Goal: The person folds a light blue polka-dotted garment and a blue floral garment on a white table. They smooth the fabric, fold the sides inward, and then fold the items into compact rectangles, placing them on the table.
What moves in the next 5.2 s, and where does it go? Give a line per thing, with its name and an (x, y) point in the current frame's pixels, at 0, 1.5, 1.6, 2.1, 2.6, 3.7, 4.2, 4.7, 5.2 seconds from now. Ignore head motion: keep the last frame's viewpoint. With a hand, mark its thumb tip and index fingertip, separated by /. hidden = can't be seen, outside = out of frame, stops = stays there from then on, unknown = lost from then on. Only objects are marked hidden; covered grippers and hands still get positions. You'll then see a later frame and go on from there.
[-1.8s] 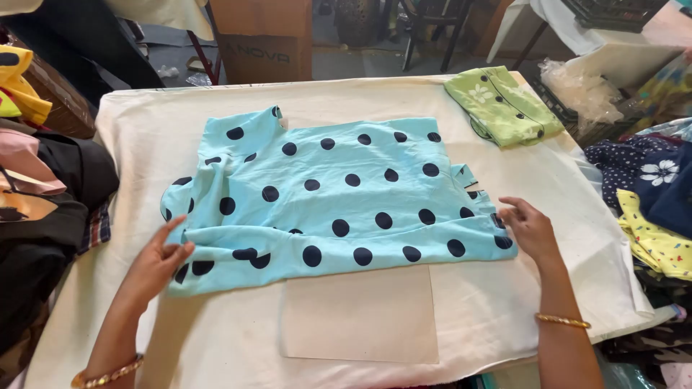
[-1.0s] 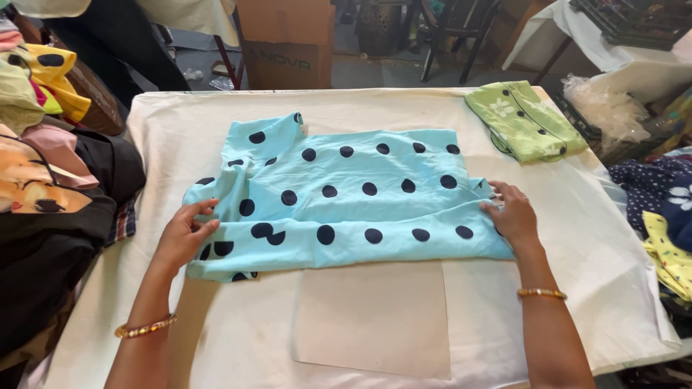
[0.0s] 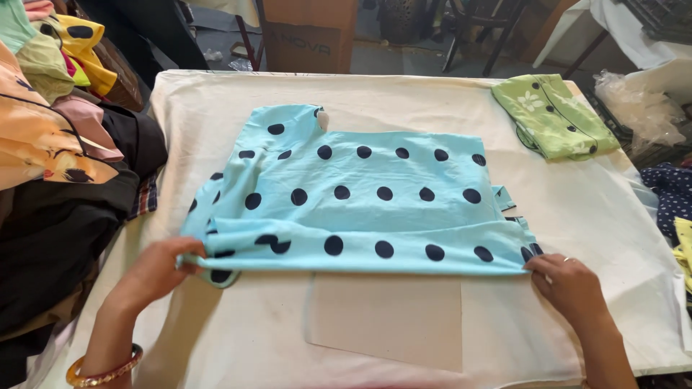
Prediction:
left hand: (196, 268)/(202, 253) (240, 221)/(243, 195) (249, 246)/(252, 211) (260, 189)/(243, 161) (262, 198)/(252, 155) (240, 249)/(227, 196) (229, 257)/(235, 200) (227, 253)/(238, 232) (229, 297)/(241, 243)
right hand: (533, 272)/(529, 266) (488, 226)/(489, 205) (478, 238)/(478, 212) (481, 228)/(479, 209) (484, 228)/(483, 206) (398, 207)/(393, 194) (268, 171)/(263, 135) (353, 218)/(347, 218) (461, 277)/(429, 252)

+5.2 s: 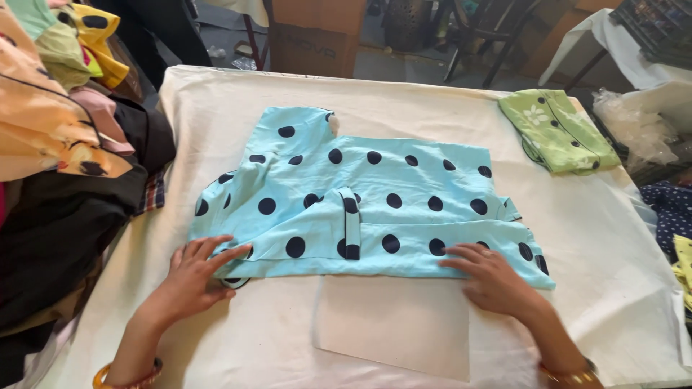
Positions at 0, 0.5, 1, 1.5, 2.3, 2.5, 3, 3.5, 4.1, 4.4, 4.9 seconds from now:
light blue polka-dot shirt: (368, 207) (366, 205) (358, 217) (358, 217) (359, 232) (356, 249) stops
left hand: (237, 301)/(251, 247) (209, 266)/(238, 244) (201, 285)/(225, 252) (269, 131)/(251, 111) (235, 133)/(236, 118) (217, 204)/(227, 191) (228, 180)/(232, 173) (242, 188)/(235, 183) stops
right hand: (470, 286)/(439, 261) (539, 269)/(531, 261) (545, 308)/(521, 284) (465, 159)/(464, 141) (502, 177)/(500, 177) (515, 220)/(510, 218) (505, 205)/(497, 197) (512, 202)/(509, 199) (492, 208)/(491, 203) (504, 197)/(499, 192) (515, 199)/(510, 194)

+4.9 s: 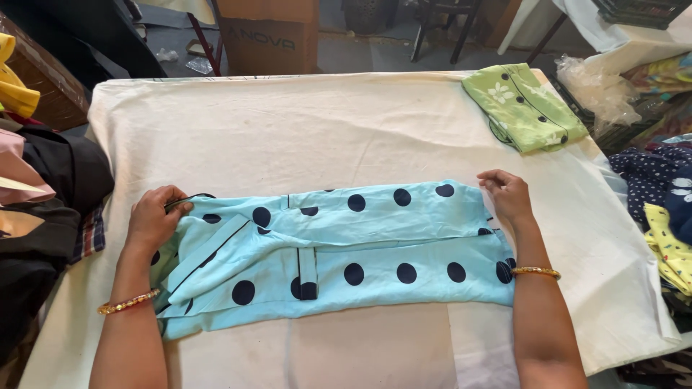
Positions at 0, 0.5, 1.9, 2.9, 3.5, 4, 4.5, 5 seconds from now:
left hand: (191, 205)/(183, 201) (191, 205)/(183, 203) (191, 205)/(184, 203) (192, 206)/(185, 202) (191, 205)/(183, 201) (192, 206)/(184, 201) (234, 225)/(239, 191) (252, 247)/(263, 235)
right hand: (484, 182)/(479, 177) (467, 200)/(476, 194) (477, 188)/(472, 182) (475, 176)/(464, 170) (489, 166)/(471, 163) (484, 204)/(482, 198) (498, 214)/(494, 209) (473, 227)/(465, 214)

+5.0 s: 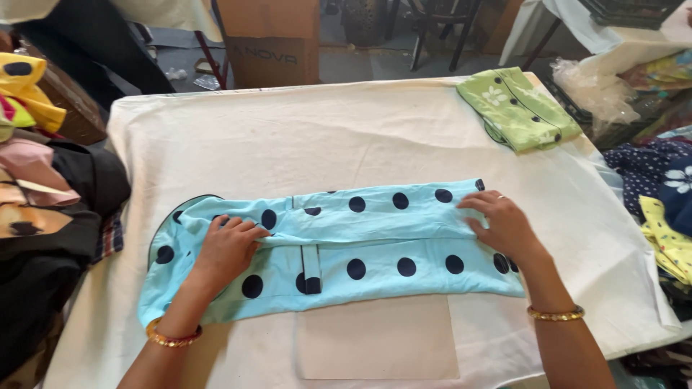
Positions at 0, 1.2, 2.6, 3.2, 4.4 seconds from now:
light blue polka-dot shirt: (333, 251) (343, 239) (330, 241) (327, 239) (334, 239)
left hand: (256, 245)/(266, 234) (218, 189)/(209, 169) (258, 206)/(241, 175) (252, 212)/(237, 185) (314, 245)/(312, 210)
right hand: (467, 221)/(459, 208) (464, 190)/(470, 170) (310, 229)/(311, 202) (304, 223)/(303, 219) (405, 236)/(401, 205)

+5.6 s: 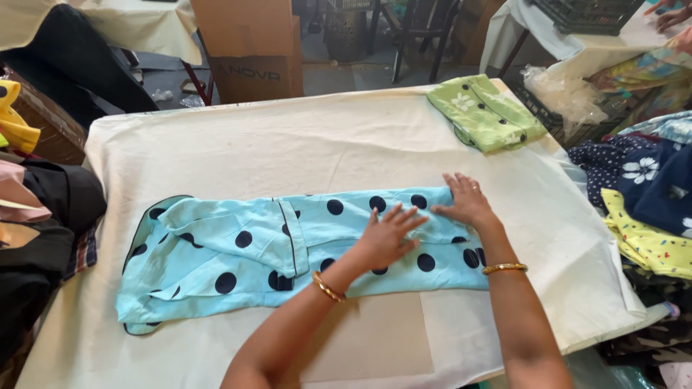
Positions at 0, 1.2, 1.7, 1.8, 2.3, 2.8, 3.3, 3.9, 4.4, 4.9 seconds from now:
light blue polka-dot shirt: (308, 249) (309, 247) (295, 251) (282, 250) (270, 250) (265, 251) (267, 252) (268, 250) (268, 253) (262, 249)
left hand: (418, 244)/(426, 222) (409, 219)/(418, 211) (380, 215)/(392, 203) (363, 217)/(383, 209) (324, 197)/(355, 191) (321, 228)/(319, 206) (322, 225)/(319, 206) (328, 243)/(325, 211) (331, 236)/(334, 204) (380, 289)/(391, 257)
right hand: (435, 203)/(446, 171) (442, 231)/(450, 207) (407, 213)/(410, 199) (392, 212)/(389, 196) (348, 239)/(346, 204) (329, 235)/(330, 212) (338, 245)/(337, 240) (345, 250)/(339, 211) (338, 254)/(332, 217) (372, 205)/(384, 182)

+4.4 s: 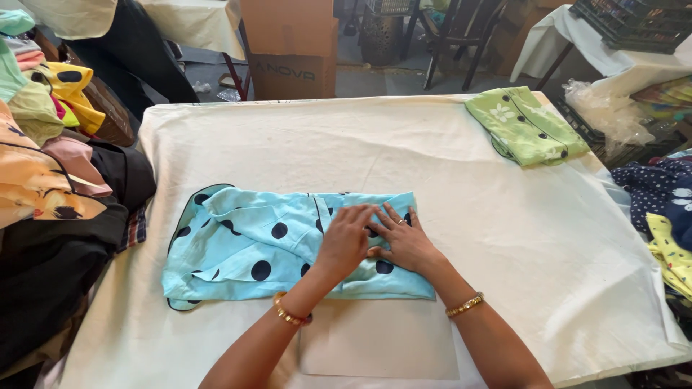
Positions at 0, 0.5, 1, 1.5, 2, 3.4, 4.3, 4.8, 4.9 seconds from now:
light blue polka-dot shirt: (301, 246) (295, 242) (294, 239) (236, 241) (232, 239) (360, 237) stops
left hand: (364, 236)/(369, 205) (411, 292)/(425, 261) (391, 277)/(410, 263) (179, 265)/(185, 252) (186, 268)/(152, 238) (313, 191)/(317, 181) (326, 208)/(320, 192) (316, 215)/(318, 199) (312, 224)/(318, 205)
right hand: (368, 254)/(365, 217) (404, 209)/(417, 187) (386, 187)/(379, 178) (216, 186)/(215, 176) (212, 194)/(210, 178) (405, 194)/(408, 183) (400, 214)/(408, 191) (415, 226)/(413, 206) (413, 236)/(412, 214)

